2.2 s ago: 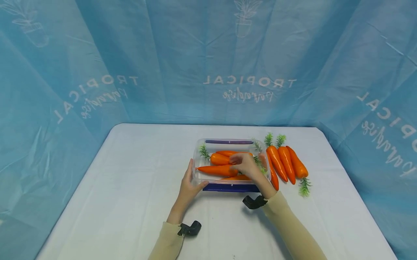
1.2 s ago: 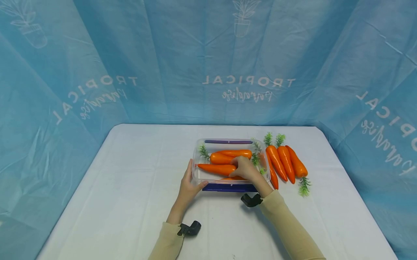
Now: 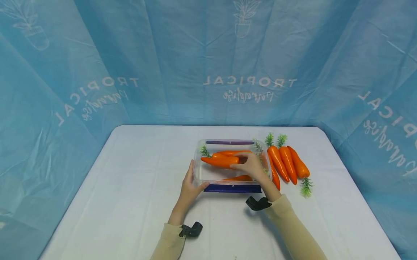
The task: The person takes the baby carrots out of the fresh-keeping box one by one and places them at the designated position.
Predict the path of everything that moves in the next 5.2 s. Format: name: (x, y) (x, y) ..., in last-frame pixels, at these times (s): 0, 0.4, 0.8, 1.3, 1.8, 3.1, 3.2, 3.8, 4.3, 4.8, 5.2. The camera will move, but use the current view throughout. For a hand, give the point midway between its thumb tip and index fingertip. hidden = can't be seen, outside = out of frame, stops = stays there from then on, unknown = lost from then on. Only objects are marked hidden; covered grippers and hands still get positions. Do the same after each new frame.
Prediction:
orange toy carrot with green leaves: (223, 162) (236, 149) (259, 148) (284, 154) (286, 174) (276, 190) (272, 191) stops
right hand: (227, 160) (242, 152) (265, 152) (289, 161) (290, 180) (276, 192) (278, 188) (271, 168) (247, 160) (235, 166) (233, 172)

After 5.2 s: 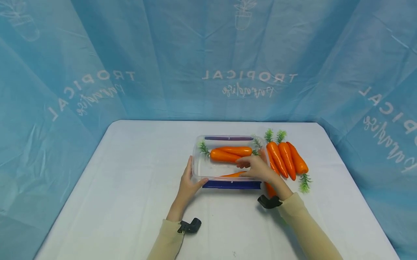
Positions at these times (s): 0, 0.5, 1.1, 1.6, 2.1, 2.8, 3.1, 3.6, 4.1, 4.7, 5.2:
orange toy carrot with green leaves: (234, 176) (229, 174) (230, 173) (230, 171) (229, 157) (269, 151) (287, 161) (294, 181) (293, 185) (290, 186) (294, 188)
right hand: (233, 169) (235, 172) (236, 173) (235, 172) (232, 158) (272, 155) (287, 166) (293, 186) (290, 190) (285, 189) (281, 170)

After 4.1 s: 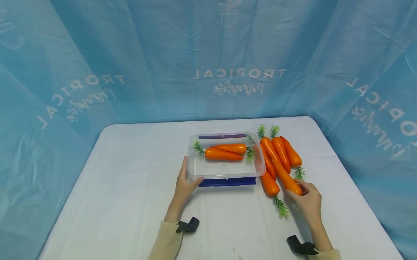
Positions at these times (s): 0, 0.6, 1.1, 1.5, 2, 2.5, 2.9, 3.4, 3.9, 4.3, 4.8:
right hand: (285, 184) (280, 183) (275, 165) (247, 151) (224, 141) (214, 128) (210, 130) (205, 135) (204, 147) (206, 153) (207, 161)

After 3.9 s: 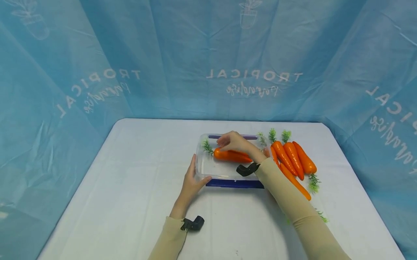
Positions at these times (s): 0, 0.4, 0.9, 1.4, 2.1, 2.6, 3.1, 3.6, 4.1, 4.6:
orange toy carrot with green leaves: (231, 156) (231, 157) (233, 161) (231, 156) (230, 142) (256, 139) (290, 158) (310, 175) (313, 190) (311, 193)
right hand: (214, 146) (215, 152) (215, 160) (212, 152) (213, 134) (239, 128) (277, 143) (298, 160) (300, 175) (299, 178)

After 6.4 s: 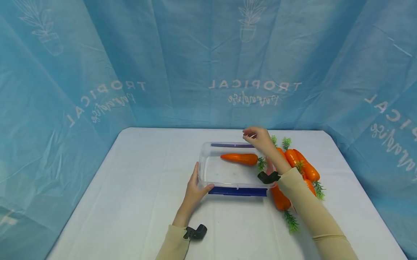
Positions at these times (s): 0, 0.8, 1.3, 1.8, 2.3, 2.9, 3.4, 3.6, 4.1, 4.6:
orange toy carrot with green leaves: (242, 158) (242, 158) (240, 159) (239, 158) (241, 149) (258, 145) (284, 143) (293, 144) (311, 152) (317, 159)
right hand: (238, 134) (234, 152) (239, 159) (237, 157) (240, 148) (258, 147) (283, 145) (292, 147) (309, 154) (315, 161)

